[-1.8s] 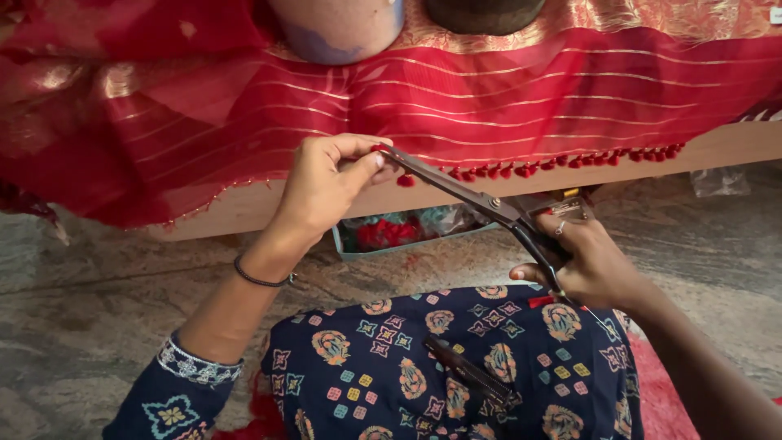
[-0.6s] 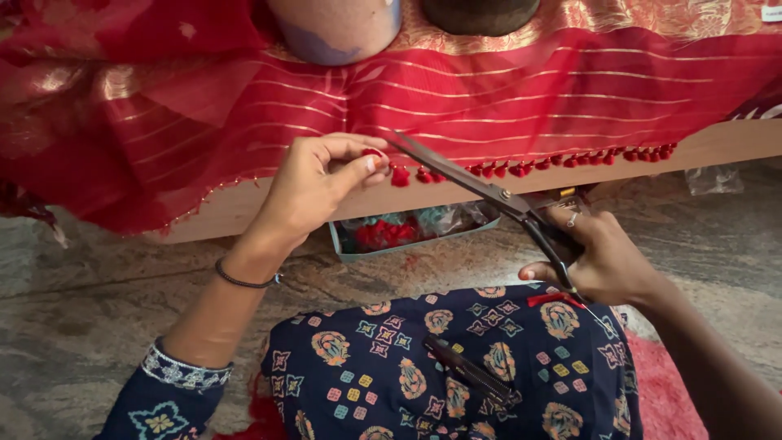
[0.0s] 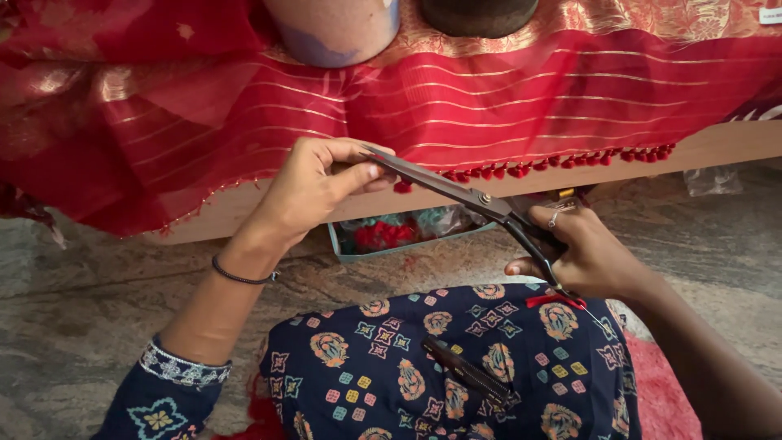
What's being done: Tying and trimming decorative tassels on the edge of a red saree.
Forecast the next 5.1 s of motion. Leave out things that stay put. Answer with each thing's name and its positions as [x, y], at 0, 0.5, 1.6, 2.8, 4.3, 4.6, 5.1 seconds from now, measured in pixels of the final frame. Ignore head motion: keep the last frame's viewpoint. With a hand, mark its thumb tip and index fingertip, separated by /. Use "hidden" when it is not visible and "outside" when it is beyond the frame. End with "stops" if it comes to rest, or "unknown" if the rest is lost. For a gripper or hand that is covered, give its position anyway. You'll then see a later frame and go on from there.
right hand: [509, 272]/[537, 251] [508, 268]/[536, 250] [506, 263]/[534, 241] [506, 267]/[534, 247] [515, 256]/[545, 240] [519, 263]/[541, 239] [517, 257]/[549, 239]

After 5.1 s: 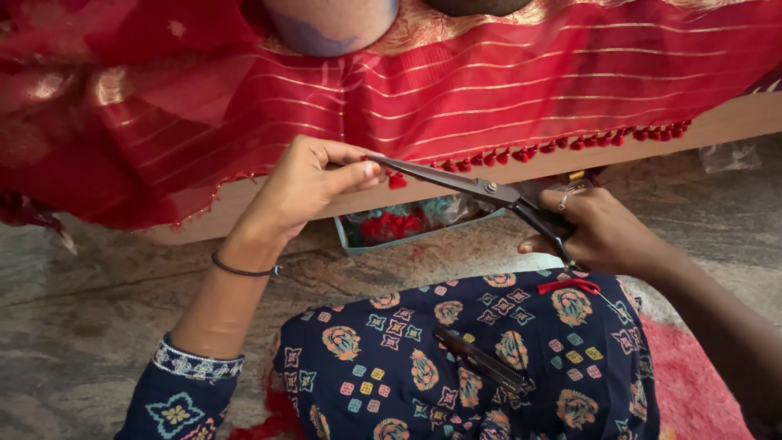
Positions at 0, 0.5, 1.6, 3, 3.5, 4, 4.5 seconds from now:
large black-handled scissors: [490, 189] [487, 191] [493, 416] [509, 225] [508, 217] [517, 229] [514, 222]
left hand: [373, 168]/[383, 162] [376, 170]/[388, 164] [383, 185]/[384, 170] [385, 196]/[388, 186] stops
right hand: [523, 252]/[555, 232] [521, 256]/[553, 234] [533, 431]/[523, 422] [549, 264]/[540, 231] [542, 251]/[538, 219] [556, 262]/[557, 227] [545, 259]/[555, 226]

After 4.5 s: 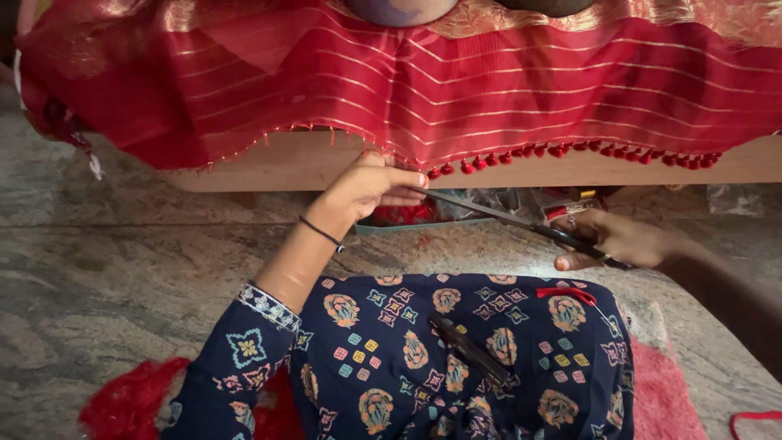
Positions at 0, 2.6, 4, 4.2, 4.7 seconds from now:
large black-handled scissors: [533, 226] [487, 391] [529, 227] [528, 225] [531, 238]
right hand: [559, 266]/[571, 238] [523, 412]/[523, 388] [563, 262]/[557, 224] [559, 264]/[562, 227] [565, 274]/[559, 240]

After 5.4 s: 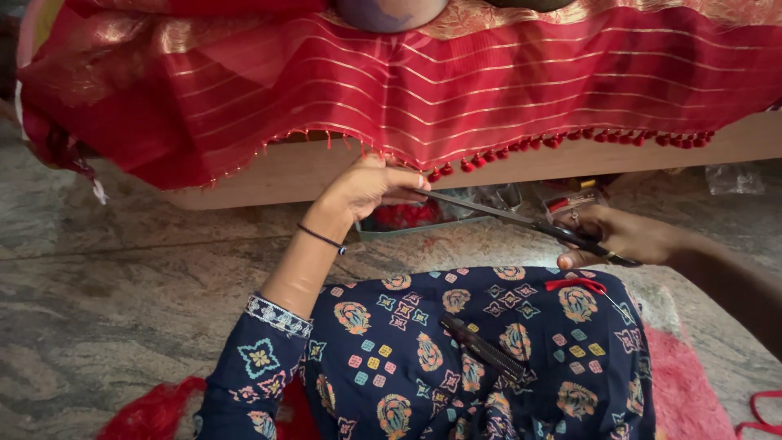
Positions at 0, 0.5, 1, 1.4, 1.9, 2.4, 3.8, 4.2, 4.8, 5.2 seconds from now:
large black-handled scissors: [533, 224] [537, 235] [534, 221] [538, 230] [531, 258] [511, 392] hidden hidden hidden hidden
red thread bundle with needle: [575, 282] [575, 282] [575, 282] [575, 282] [575, 282] [575, 282] [575, 282] [576, 281] [577, 220] [496, 206]
red saree with gold stripes: [393, 93] [392, 90] [392, 95] [391, 94] [387, 94] [399, 92] [389, 86] [376, 90] [382, 92] [386, 84]
left hand: [421, 180]/[423, 175] [421, 180]/[421, 177] [421, 182]/[423, 176] [418, 181]/[419, 178] [420, 176]/[420, 174] [427, 173]/[429, 174] [415, 164]/[416, 156] [401, 164]/[401, 156] [383, 161]/[382, 160] [405, 151]/[403, 143]
right hand: [556, 264]/[555, 237] [573, 273]/[577, 242] [561, 262]/[559, 234] [575, 270]/[580, 242] [554, 301]/[559, 284] [538, 411]/[538, 393] [599, 323]/[603, 324] [598, 313]/[599, 315] [585, 226]/[592, 226] [493, 205]/[495, 204]

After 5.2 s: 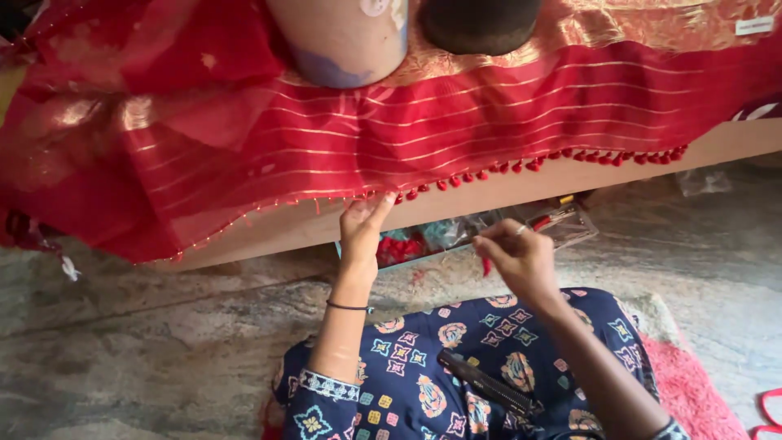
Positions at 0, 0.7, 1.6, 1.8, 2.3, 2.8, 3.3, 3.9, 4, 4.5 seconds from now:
red thread bundle with needle: [485, 260] [391, 240] [385, 241] [381, 241] [377, 259] [377, 234] [390, 246] [399, 257] [398, 251] [390, 250]
left hand: [389, 198]/[386, 190] [381, 228]/[381, 227] [380, 229]/[379, 231] [379, 229]/[378, 231] [381, 228]/[380, 229] [384, 228]/[377, 216] [399, 237]/[402, 220] [394, 224]/[404, 228] [391, 227]/[404, 226] [381, 224]/[393, 229]
right hand: [481, 241]/[483, 240] [398, 220]/[395, 215] [395, 224]/[393, 222] [395, 224]/[394, 223] [384, 233]/[392, 231] [395, 222]/[392, 220] [409, 229]/[409, 223] [404, 216]/[399, 212] [403, 214]/[399, 213] [395, 214]/[391, 209]

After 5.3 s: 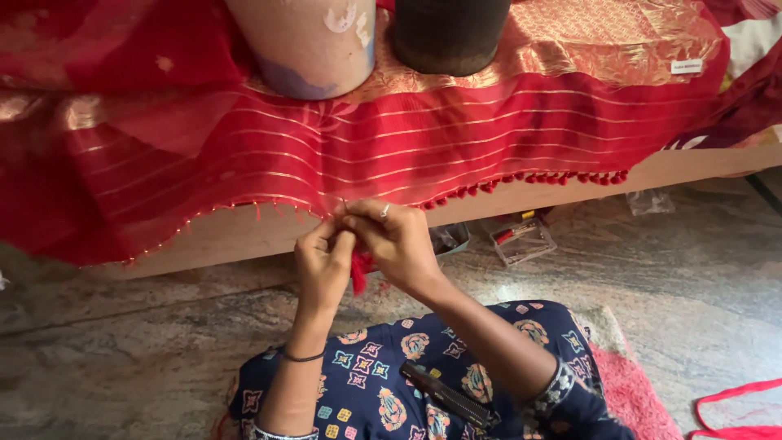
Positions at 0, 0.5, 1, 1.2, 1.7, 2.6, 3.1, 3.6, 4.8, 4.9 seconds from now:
red thread bundle with needle: [358, 269] [358, 262] [363, 263] [358, 266] [356, 264] [355, 237] [357, 210] [365, 210] [372, 245] [375, 253]
red saree with gold stripes: [324, 148] [328, 146] [327, 149] [324, 152] [322, 150] [325, 151] [325, 151] [325, 149] [345, 149] [347, 151]
left hand: [349, 228]/[362, 225] [345, 229]/[358, 222] [347, 233]/[363, 213] [346, 230]/[362, 212] [348, 226]/[361, 217] [349, 226]/[367, 233] [353, 230]/[367, 238] [358, 237]/[369, 225] [369, 242]/[361, 252] [369, 243]/[361, 253]
right hand: [354, 217]/[347, 209] [357, 214]/[350, 209] [359, 206]/[358, 205] [358, 206]/[358, 206] [347, 213]/[343, 207] [357, 177]/[358, 173] [372, 132]/[373, 133] [391, 145]/[395, 141] [380, 233]/[369, 237] [377, 234]/[367, 238]

